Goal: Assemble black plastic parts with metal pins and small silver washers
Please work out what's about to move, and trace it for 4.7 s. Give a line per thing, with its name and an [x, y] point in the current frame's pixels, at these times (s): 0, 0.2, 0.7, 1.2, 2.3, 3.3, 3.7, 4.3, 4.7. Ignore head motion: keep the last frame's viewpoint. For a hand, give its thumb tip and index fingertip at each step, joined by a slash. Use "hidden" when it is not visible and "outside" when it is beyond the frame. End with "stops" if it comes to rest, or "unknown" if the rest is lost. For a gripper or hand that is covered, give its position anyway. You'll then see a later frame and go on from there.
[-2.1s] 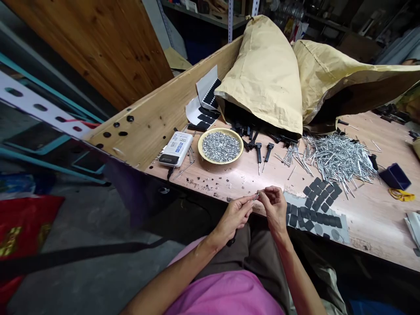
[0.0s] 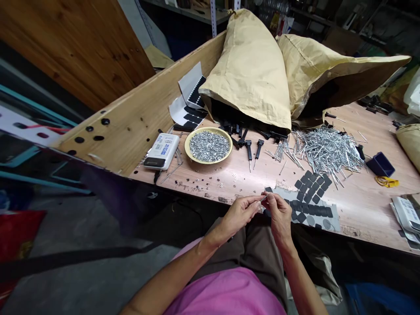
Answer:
black plastic part with metal pin: [245, 215] [245, 216] [243, 222] [247, 221] [264, 222] [284, 228] [287, 231] [292, 229] [275, 231]
left hand: [264, 200]/[268, 196] [266, 204]/[268, 201] [266, 211]/[270, 209] [268, 210]/[270, 209] [277, 203]/[273, 205] [251, 167]/[256, 167] [251, 165]/[252, 168] [257, 166]/[258, 169] [258, 165]/[259, 169]
right hand: [269, 195]/[262, 196] [268, 200]/[263, 199] [272, 206]/[266, 205] [272, 206]/[266, 206] [281, 210]/[271, 215] [284, 228]/[277, 228] [286, 231]/[281, 236] [291, 231]/[284, 236] [282, 230]/[276, 237]

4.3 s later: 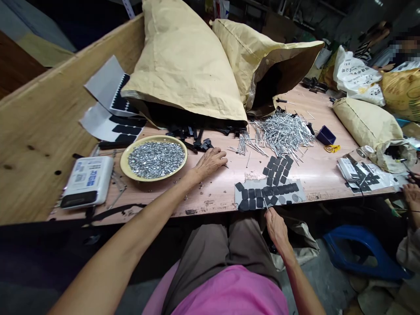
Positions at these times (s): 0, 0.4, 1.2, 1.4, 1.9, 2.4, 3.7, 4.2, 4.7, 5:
black plastic part with metal pin: [268, 211] [253, 218] [266, 238] [266, 239] [273, 246] [281, 243] hidden hidden hidden hidden
black plastic part with metal pin: hidden hidden [219, 178] [220, 183] [208, 200] [210, 207] [175, 243] [189, 235] [196, 227] [198, 230]
left hand: [222, 162]/[224, 165] [223, 162]/[225, 165] [235, 165]/[240, 166] [230, 173]/[233, 174] [219, 187]/[221, 189] [224, 197]/[223, 197] [193, 197]/[198, 195] [210, 199]/[215, 195] [218, 207]/[225, 203] [220, 218]/[228, 218]
right hand: [268, 213]/[263, 220] [259, 215]/[255, 224] [254, 216]/[253, 223] [255, 217]/[254, 223] [267, 228]/[263, 235] [274, 230]/[271, 237] [202, 184]/[201, 185] [211, 192]/[218, 190] [221, 203]/[217, 203] [224, 214]/[222, 214]

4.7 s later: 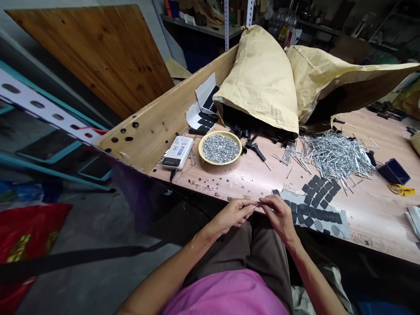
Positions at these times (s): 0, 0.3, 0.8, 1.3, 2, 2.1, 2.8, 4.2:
black plastic part with metal pin: [239, 216] [242, 219] [247, 219] [249, 222] [253, 228] [253, 229] [252, 237] [259, 233]
left hand: [260, 207]/[262, 206] [262, 217]/[264, 221] [264, 215]/[267, 216] [266, 216]/[269, 216] [273, 222]/[269, 231] [272, 222]/[269, 232] [276, 223]/[272, 232] [283, 223]/[278, 231]
right hand: [262, 204]/[257, 203] [265, 215]/[260, 215] [268, 214]/[265, 215] [272, 212]/[270, 215] [276, 220]/[270, 219] [276, 220]/[271, 220] [280, 219]/[272, 219] [284, 221]/[276, 215]

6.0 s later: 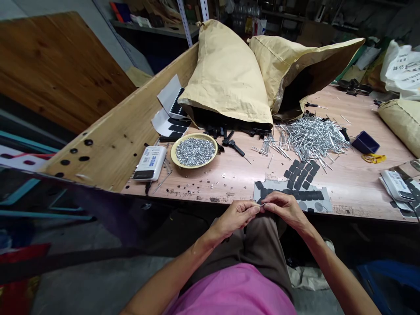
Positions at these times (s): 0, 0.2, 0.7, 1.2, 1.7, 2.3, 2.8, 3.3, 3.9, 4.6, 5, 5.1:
black plastic part with metal pin: [241, 216] [242, 216] [244, 216] [242, 221] [246, 222] [219, 220] [201, 217] [201, 204] [221, 210] [224, 212] stops
left hand: [262, 207]/[262, 215] [263, 208]/[261, 217] [264, 211]/[266, 218] [260, 217]/[265, 217] [264, 210]/[265, 219] [233, 183]/[235, 185] [215, 181]/[219, 185] [216, 185]/[221, 187] [234, 196]/[241, 193] [238, 206]/[247, 206] [242, 206]/[249, 209] [243, 207]/[250, 210]
right hand: [264, 206]/[260, 205] [264, 207]/[260, 206] [267, 210]/[263, 210] [268, 213]/[266, 217] [269, 209]/[270, 213] [256, 183]/[255, 186] [229, 173]/[226, 175] [226, 180]/[224, 182] [238, 191]/[239, 192] [244, 202]/[244, 204] [246, 206]/[242, 206] [248, 206]/[242, 205]

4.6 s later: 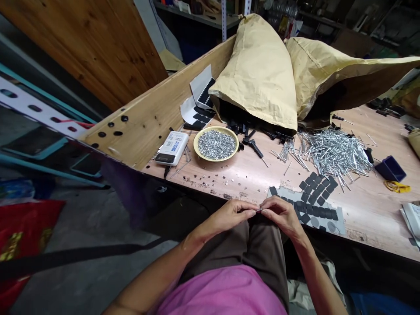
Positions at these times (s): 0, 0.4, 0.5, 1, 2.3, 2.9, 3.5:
black plastic part with metal pin: [240, 215] [242, 216] [242, 216] [248, 218] [255, 220] [256, 225] [254, 225]
left hand: [256, 213]/[264, 214] [260, 214]/[266, 218] [261, 214]/[266, 219] [269, 215]/[271, 220] [274, 220]/[276, 221] [274, 225]/[276, 231] [277, 220]/[273, 230]
right hand: [263, 210]/[261, 212] [263, 214]/[259, 213] [265, 215]/[258, 212] [270, 211]/[263, 209] [278, 219]/[274, 218] [278, 224]/[277, 226] [276, 218]/[274, 223]

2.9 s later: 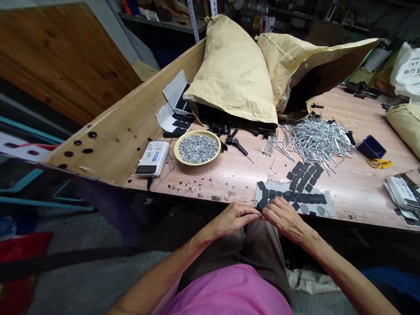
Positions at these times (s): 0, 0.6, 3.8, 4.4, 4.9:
black plastic part with metal pin: [243, 219] [239, 219] [222, 171] [240, 169] [240, 169]
black plastic part with metal pin: [241, 149] [241, 149] [241, 149] [255, 149] [262, 191]
left hand: [260, 216]/[263, 221] [260, 210]/[260, 221] [230, 174]/[232, 163] [257, 169]/[266, 158] [274, 186]/[275, 195]
right hand: [263, 214]/[264, 217] [260, 208]/[260, 214] [252, 156]/[254, 161] [272, 166]/[274, 170] [292, 167]/[282, 170]

